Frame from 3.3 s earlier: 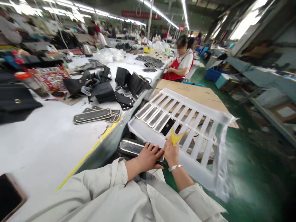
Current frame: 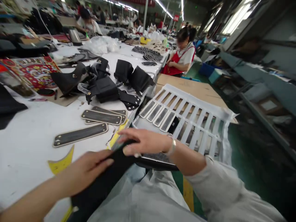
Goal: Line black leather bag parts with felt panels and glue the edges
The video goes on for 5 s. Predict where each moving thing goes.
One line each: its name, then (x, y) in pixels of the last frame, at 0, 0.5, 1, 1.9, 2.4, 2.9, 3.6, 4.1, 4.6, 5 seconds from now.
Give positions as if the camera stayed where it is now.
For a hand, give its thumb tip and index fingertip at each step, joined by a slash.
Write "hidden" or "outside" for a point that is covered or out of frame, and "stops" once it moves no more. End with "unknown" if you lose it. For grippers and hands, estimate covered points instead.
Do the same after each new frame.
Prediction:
black studded leather base panel: (107, 176) (162, 167) (160, 154) (160, 155) (156, 155) (157, 156) (157, 155) (156, 156) (164, 156) (159, 155)
black leather bag body: (157, 162) (157, 162) (157, 162) (157, 162) (157, 162) (157, 162) (157, 162) (157, 162) (157, 162) (179, 147)
right hand: (123, 142)/(122, 134) (181, 164)/(179, 161) (176, 154)/(176, 153) (176, 155)/(177, 154) (183, 155)/(184, 158) (187, 157)/(192, 166) (186, 159)/(190, 168) stops

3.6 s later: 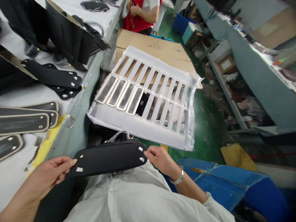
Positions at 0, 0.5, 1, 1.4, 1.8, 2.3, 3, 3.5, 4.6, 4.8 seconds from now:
black studded leather base panel: (110, 158) (111, 158) (119, 157) (111, 160) (112, 158) (119, 157) (104, 160) (106, 158) (107, 162) (109, 161)
black leather bag body: (113, 143) (113, 143) (113, 143) (112, 146) (113, 145) (120, 143) (110, 144) (112, 141) (113, 141) (114, 139)
right hand: (146, 152)/(151, 160) (147, 153)/(151, 160) (147, 153)/(151, 160) (147, 154)/(151, 161) (147, 153)/(151, 157) (132, 161)/(133, 141) (114, 171)/(114, 148) (116, 168)/(113, 148) (92, 174)/(84, 159) (91, 175)/(84, 159)

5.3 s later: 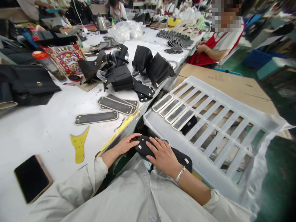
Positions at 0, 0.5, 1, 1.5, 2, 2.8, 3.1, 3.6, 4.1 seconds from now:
black studded leather base panel: (163, 155) (162, 152) (160, 150) (157, 148) (166, 155) (163, 153) (165, 154) stops
black leather bag body: (161, 142) (160, 139) (158, 137) (157, 138) (170, 145) (166, 145) (168, 147) stops
left hand: (139, 142)/(141, 135) (140, 140)/(142, 135) (140, 138)/(141, 135) (141, 137)/(141, 136) (156, 160)/(159, 139) (188, 178)/(190, 158) (188, 176)/(187, 157) (189, 175)/(188, 160) (174, 171)/(180, 156)
right hand: (148, 156)/(147, 143) (148, 155)/(146, 142) (148, 155)/(146, 142) (153, 159)/(154, 144) (187, 170)/(192, 157) (198, 164)/(189, 157) (197, 170)/(192, 158) (193, 169)/(192, 158) (195, 162)/(189, 157)

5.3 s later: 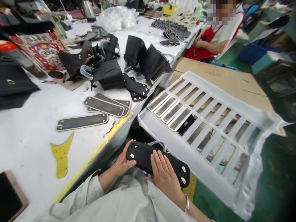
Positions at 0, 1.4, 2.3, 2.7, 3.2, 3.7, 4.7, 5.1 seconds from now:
black studded leather base panel: (156, 163) (151, 162) (153, 162) (150, 162) (158, 168) (160, 169) (153, 167) (156, 167)
black leather bag body: (156, 148) (149, 176) (151, 175) (148, 177) (155, 182) (166, 187) (160, 185) (159, 186)
left hand: (134, 160)/(131, 140) (129, 156)/(131, 144) (132, 148)/(134, 143) (139, 157)/(134, 140) (148, 157)/(146, 140) (181, 174)/(184, 165) (181, 176)/(183, 165) (181, 186)/(183, 166)
right hand: (146, 175)/(149, 155) (153, 163)/(154, 150) (167, 167)/(162, 155) (156, 172)/(163, 153) (184, 174)/(181, 166) (189, 180)/(184, 166) (188, 176)/(182, 166) (185, 188)/(182, 169)

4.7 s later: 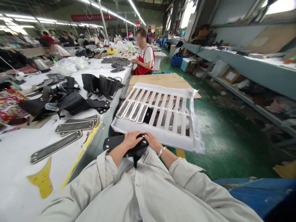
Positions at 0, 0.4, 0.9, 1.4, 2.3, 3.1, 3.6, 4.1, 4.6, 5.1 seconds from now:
left hand: (142, 138)/(142, 133) (143, 144)/(143, 134) (142, 146)/(144, 134) (140, 146)/(143, 133) (143, 148)/(142, 133) (143, 143)/(145, 133) stops
right hand: (145, 136)/(142, 134) (145, 143)/(142, 135) (144, 144)/(142, 138) unknown

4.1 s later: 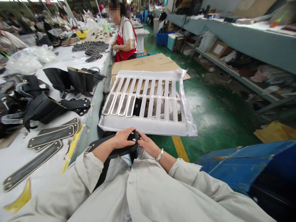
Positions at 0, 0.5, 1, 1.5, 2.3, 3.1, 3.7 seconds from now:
black leather bag body: (122, 152) (122, 151) (124, 151) (112, 132) (112, 131) (115, 131) (111, 134)
left hand: (134, 142)/(136, 129) (135, 141)/(137, 129) (134, 140)/(132, 128) (135, 140)/(132, 128) (132, 139)/(130, 131) (131, 144)/(134, 138) (130, 147)/(133, 141)
right hand: (137, 141)/(134, 132) (138, 142)/(135, 132) (137, 139)/(135, 132) (135, 132)/(138, 135) (134, 131)/(138, 136) (135, 134)/(140, 136) (136, 138)/(140, 139)

